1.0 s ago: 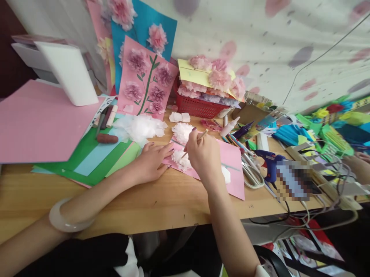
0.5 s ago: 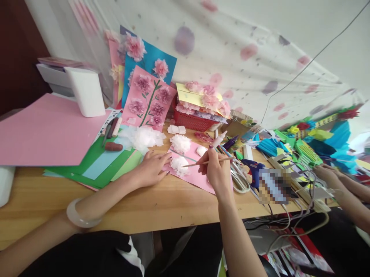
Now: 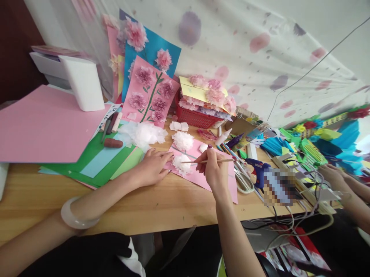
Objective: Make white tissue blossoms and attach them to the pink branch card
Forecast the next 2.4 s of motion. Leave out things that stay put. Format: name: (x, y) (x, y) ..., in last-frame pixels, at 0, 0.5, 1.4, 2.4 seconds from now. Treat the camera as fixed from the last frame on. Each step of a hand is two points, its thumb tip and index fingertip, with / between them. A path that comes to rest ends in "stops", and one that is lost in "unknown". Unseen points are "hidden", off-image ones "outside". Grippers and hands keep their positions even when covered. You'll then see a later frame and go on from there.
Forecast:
thin wooden stick: (207, 161) (220, 171) (220, 185) (215, 190)
left hand: (168, 168)/(175, 156) (169, 169)/(175, 154) (164, 137)/(166, 123) (183, 166)/(179, 150)
right hand: (208, 146)/(197, 164) (226, 156)/(209, 169) (216, 175)/(209, 177) (221, 183)/(210, 190)

